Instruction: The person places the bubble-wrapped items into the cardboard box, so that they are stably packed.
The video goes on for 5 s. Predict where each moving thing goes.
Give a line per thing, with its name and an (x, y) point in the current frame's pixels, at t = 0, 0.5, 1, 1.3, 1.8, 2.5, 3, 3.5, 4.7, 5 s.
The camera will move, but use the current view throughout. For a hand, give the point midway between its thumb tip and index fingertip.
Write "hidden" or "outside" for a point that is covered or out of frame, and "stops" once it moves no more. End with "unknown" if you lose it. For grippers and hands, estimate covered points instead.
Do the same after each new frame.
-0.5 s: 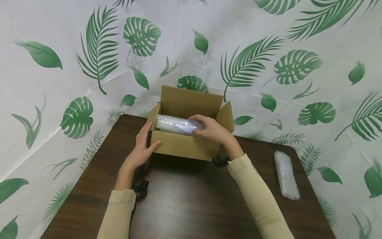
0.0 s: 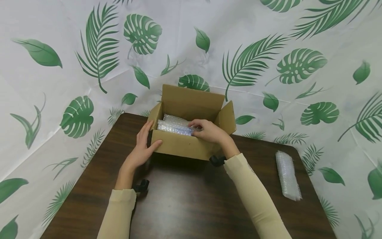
pale whitish bubble-wrapped item: (288, 176) (288, 176) (288, 176) (288, 176) (288, 174) (288, 173) (288, 172) (292, 166) (273, 100) (245, 92)
right hand: (191, 130) (192, 128) (223, 122) (252, 127) (278, 146) (289, 166) (292, 167) (296, 161) (278, 102) (253, 94)

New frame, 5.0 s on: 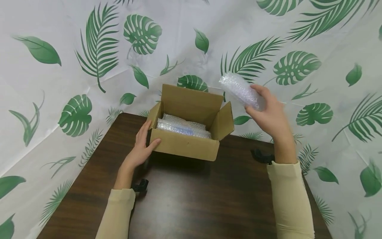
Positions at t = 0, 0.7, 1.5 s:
pale whitish bubble-wrapped item: (243, 92) (186, 105) (183, 117)
right hand: (251, 95) (191, 105) (186, 117)

